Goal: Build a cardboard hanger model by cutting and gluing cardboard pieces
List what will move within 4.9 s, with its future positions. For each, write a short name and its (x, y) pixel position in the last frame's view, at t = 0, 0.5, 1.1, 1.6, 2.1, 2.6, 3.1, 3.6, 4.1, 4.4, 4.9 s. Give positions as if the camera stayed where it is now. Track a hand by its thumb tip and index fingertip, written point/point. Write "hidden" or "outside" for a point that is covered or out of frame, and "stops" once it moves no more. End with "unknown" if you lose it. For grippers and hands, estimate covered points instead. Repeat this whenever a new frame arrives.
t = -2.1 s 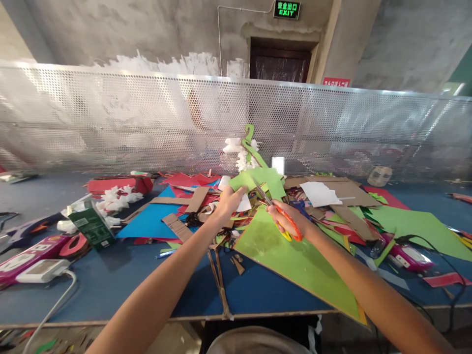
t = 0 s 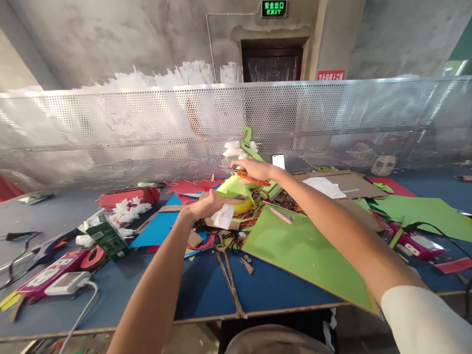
scissors with red and yellow handles: (248, 178) (242, 179) (289, 195) (286, 207) (287, 207) (287, 208) (286, 208) (285, 209) stops
right hand: (242, 183)/(235, 174) (237, 185)/(231, 178) (278, 199)/(282, 199) (277, 212)/(285, 213) (278, 211)/(283, 214) (278, 212)/(284, 215) (276, 211)/(288, 215) (274, 212)/(286, 215) stops

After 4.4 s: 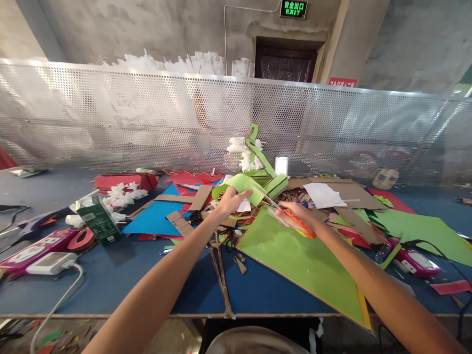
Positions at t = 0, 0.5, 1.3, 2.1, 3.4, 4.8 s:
scissors with red and yellow handles: (284, 213) (283, 214) (283, 215) (300, 243) (293, 238) (293, 238)
notched light green paper sheet: (242, 187) (242, 189) hidden hidden (223, 212) (223, 212)
green cardboard hanger model with hook: (268, 168) (268, 168) (268, 168) (268, 168) (269, 163) (258, 169)
small green paper strip: hidden hidden (250, 220) hidden (266, 208) (261, 218)
right hand: (272, 214)/(282, 218) (271, 214)/(283, 219) (271, 217)/(280, 222) (260, 229)/(256, 223) (267, 172)/(268, 163) (272, 191)/(268, 176)

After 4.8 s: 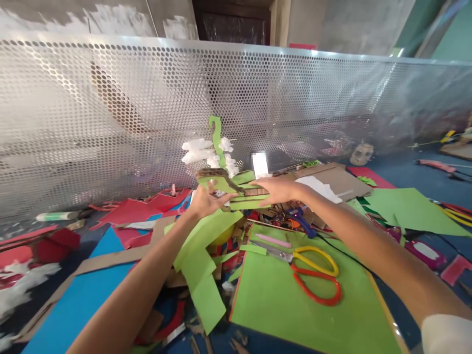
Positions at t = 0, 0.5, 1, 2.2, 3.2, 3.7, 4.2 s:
green cardboard hanger model with hook: (236, 193) (240, 202) (237, 198) (242, 194) stops
blue hot glue gun: (301, 220) (301, 220) (299, 215) (281, 189) (273, 186) (288, 184) (278, 188)
right hand: (259, 206)/(248, 186) (267, 199)/(266, 194) (296, 223)/(306, 224) (274, 193)/(282, 202) (266, 192)/(275, 199) (280, 188)/(285, 195) (273, 192)/(279, 199)

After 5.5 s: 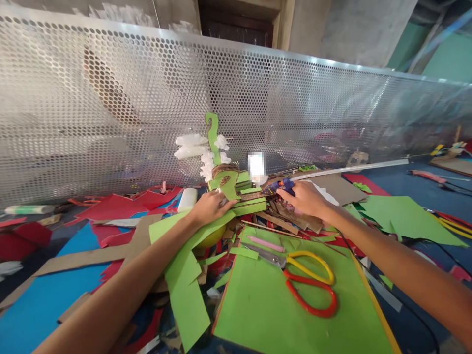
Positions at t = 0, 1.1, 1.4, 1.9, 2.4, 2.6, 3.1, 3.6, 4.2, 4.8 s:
small green paper strip: (244, 253) (244, 253) (244, 253) (244, 253) (244, 253) (244, 253) (244, 253) (237, 252) (248, 191) (247, 193)
blue hot glue gun: (284, 186) (273, 186) (289, 184) (285, 184) (295, 201) (294, 215) (291, 220) (287, 224) stops
left hand: (236, 200)/(219, 209) (236, 201)/(222, 207) (237, 201)/(223, 207) (236, 200)/(222, 207) (236, 200)/(226, 204) (237, 200)/(228, 202) (238, 200)/(231, 199) (238, 201)/(231, 198) (236, 199)/(224, 205) (235, 199)/(219, 208)
right hand: (278, 189)/(288, 199) (266, 191)/(274, 199) (281, 188)/(292, 199) (279, 188)/(289, 200) (289, 215)/(295, 213) (289, 224)/(299, 225) (264, 244)/(269, 234) (245, 254)/(244, 257) (258, 189)/(252, 194) (252, 192)/(249, 196)

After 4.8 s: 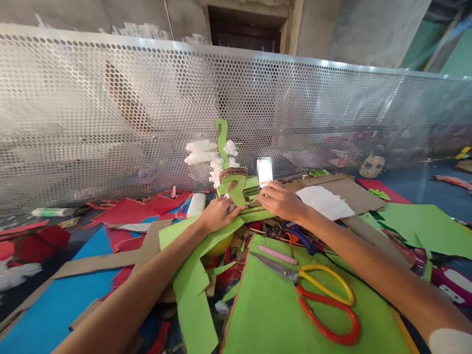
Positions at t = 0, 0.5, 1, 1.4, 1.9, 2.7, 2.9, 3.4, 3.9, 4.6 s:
small green paper strip: (256, 200) (260, 194) (277, 189) (263, 195) (255, 203) stops
right hand: (261, 199)/(258, 202) (261, 191)/(258, 194) (273, 191)/(269, 191) (267, 194)/(264, 196) (256, 204)/(254, 205) (265, 207)/(261, 202) (267, 203)/(262, 202) (267, 201)/(264, 203) (281, 202)/(265, 203) (263, 204)/(252, 205)

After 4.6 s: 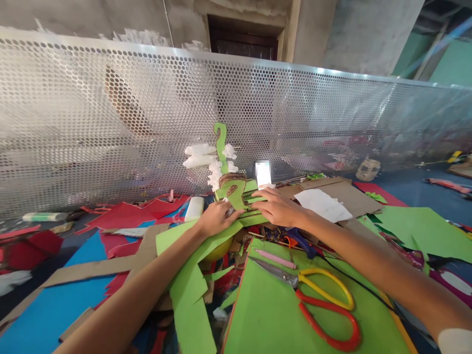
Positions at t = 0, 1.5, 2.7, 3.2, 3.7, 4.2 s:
notched light green paper sheet: (188, 277) (188, 277) (188, 277) (188, 277) (190, 273) (181, 269)
green cardboard hanger model with hook: (240, 202) (241, 202) (246, 204) (253, 200) (265, 186) (258, 186)
left hand: (243, 210)/(226, 218) (243, 209)/(226, 217) (225, 199)/(222, 203) (222, 204)/(227, 206) (236, 234)/(239, 222) (219, 219)/(224, 214)
right hand: (262, 207)/(251, 208) (265, 207)/(253, 208) (237, 204)/(238, 202) (248, 199)/(247, 197) (255, 182)/(259, 174) (248, 178)/(253, 170)

